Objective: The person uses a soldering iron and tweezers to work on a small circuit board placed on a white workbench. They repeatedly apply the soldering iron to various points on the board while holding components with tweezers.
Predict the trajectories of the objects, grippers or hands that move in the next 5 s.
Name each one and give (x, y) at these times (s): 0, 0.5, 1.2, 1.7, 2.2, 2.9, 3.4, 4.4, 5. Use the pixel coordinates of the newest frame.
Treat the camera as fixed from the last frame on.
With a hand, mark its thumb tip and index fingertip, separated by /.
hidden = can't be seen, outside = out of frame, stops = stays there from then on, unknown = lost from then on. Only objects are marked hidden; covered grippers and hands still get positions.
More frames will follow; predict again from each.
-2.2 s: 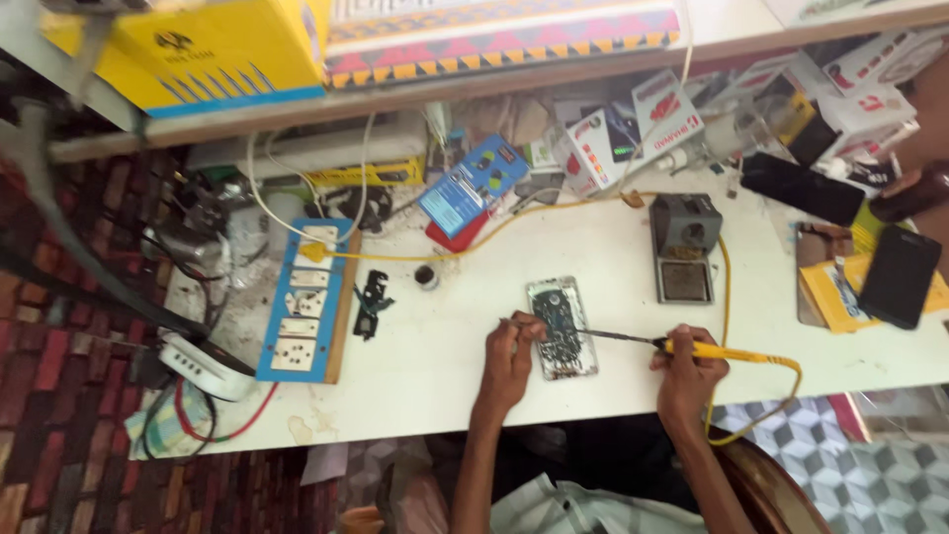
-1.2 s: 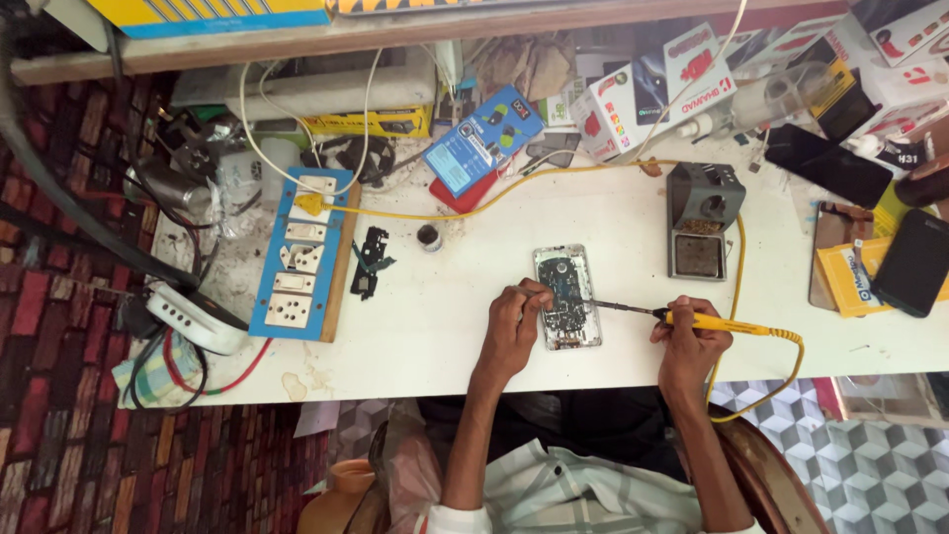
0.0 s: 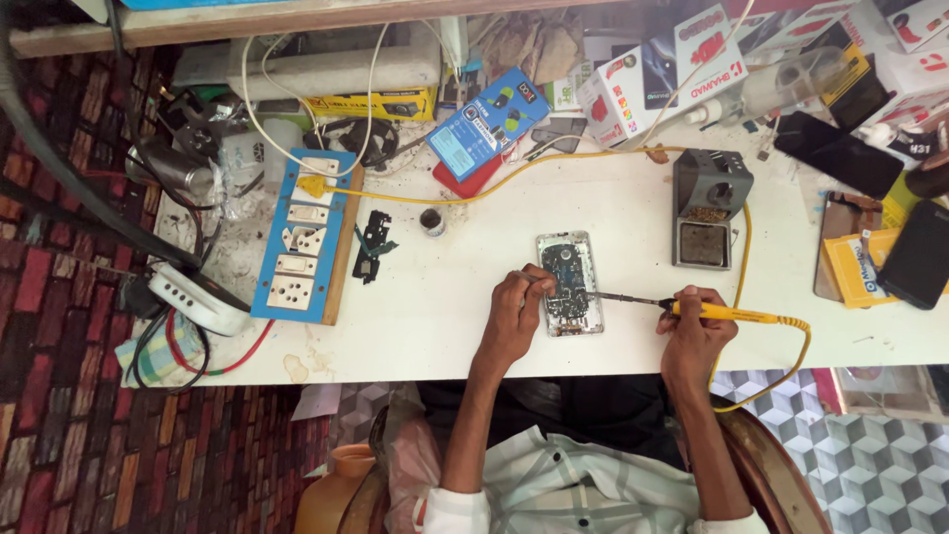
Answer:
yellow soldering iron: (692, 309) (694, 308) (693, 308) (699, 305) (695, 301) (703, 287) (688, 297) stops
metal tweezers: (534, 277) (535, 277) (538, 278) (537, 276) (536, 263) hidden hidden (524, 274) (516, 267)
left hand: (546, 277)/(547, 289) (546, 275)/(551, 288) (548, 276)/(551, 290) (544, 277)/(551, 285) (550, 267)/(559, 279) (663, 353)/(671, 362) (662, 344)/(669, 350) (536, 277)/(548, 274) (535, 269)/(547, 276)

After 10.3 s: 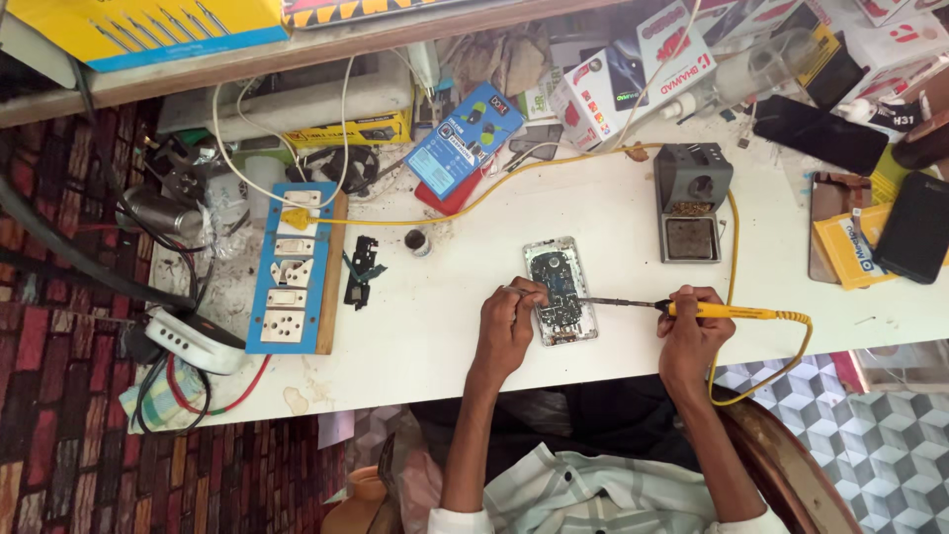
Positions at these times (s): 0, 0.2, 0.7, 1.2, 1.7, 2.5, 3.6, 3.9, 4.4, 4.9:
right hand: (687, 288)/(676, 302) (686, 290)/(676, 307) (687, 291)/(678, 305) (686, 293)/(678, 309) (671, 276)/(665, 293) (690, 279)/(680, 298) stops

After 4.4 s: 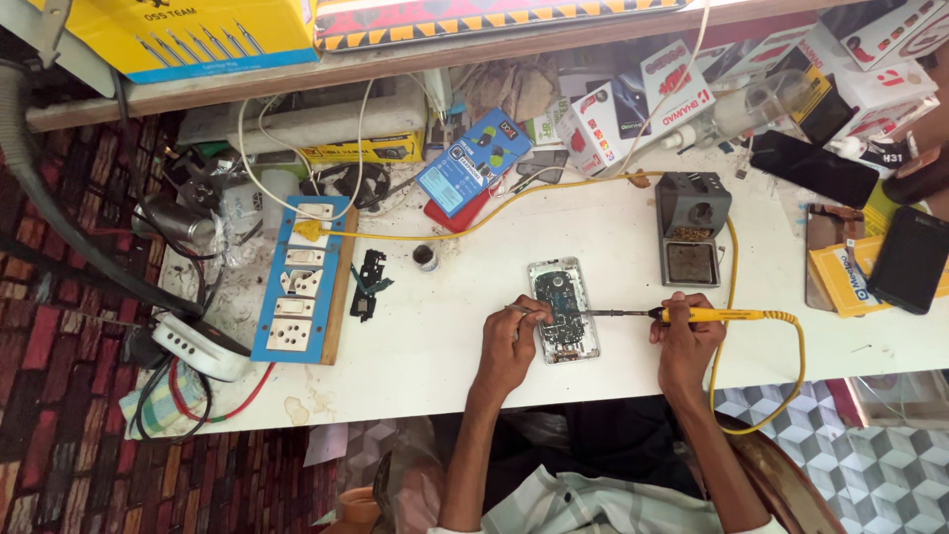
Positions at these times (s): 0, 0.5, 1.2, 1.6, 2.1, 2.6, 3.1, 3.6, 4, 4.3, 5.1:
yellow soldering iron: (684, 313) (692, 322) (695, 329) (706, 323) (699, 327) (689, 328) stops
right hand: (680, 293)/(669, 311) (683, 298)/(675, 317) (692, 310)/(678, 310) (701, 314)/(695, 317) (699, 310)/(691, 322) (686, 308)/(680, 327) (694, 310)/(691, 331) (689, 309)/(685, 328) stops

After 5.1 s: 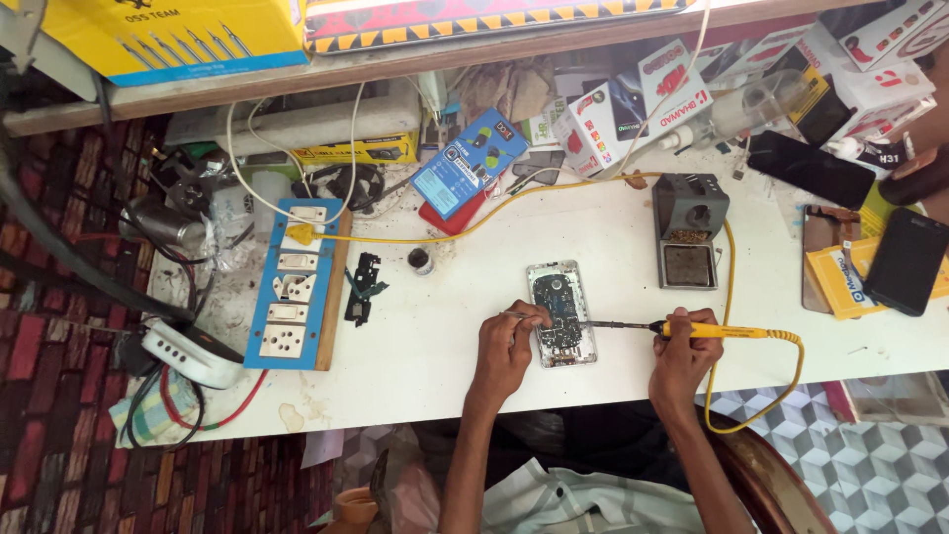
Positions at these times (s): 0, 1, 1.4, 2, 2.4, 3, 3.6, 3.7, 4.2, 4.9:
metal tweezers: (523, 316) (537, 241) (539, 256) (481, 331) (501, 327) (494, 314) (453, 314) (455, 312) (501, 319) (511, 318)
opened phone with exposed circuit board: (560, 313) (566, 315) (564, 318) (540, 337) (543, 336) (550, 337) (545, 334) (549, 328) (547, 320) (554, 313)
left hand: (532, 315)/(535, 319) (559, 270)/(539, 239) (554, 296)/(529, 261) (510, 340)/(478, 343) (516, 340)/(501, 330) (506, 333)/(482, 324) (456, 309)/(470, 302) (462, 308)/(474, 301) (522, 321)/(525, 311) (521, 321)/(533, 314)
right hand: (679, 309)/(676, 328) (696, 311)/(696, 329) (700, 315)/(702, 332) (674, 315)/(676, 333) (675, 307)/(674, 326) (675, 301)/(671, 321) (674, 306)/(674, 329) (674, 304)/(673, 327) (677, 312)/(676, 330) (682, 310)/(685, 333)

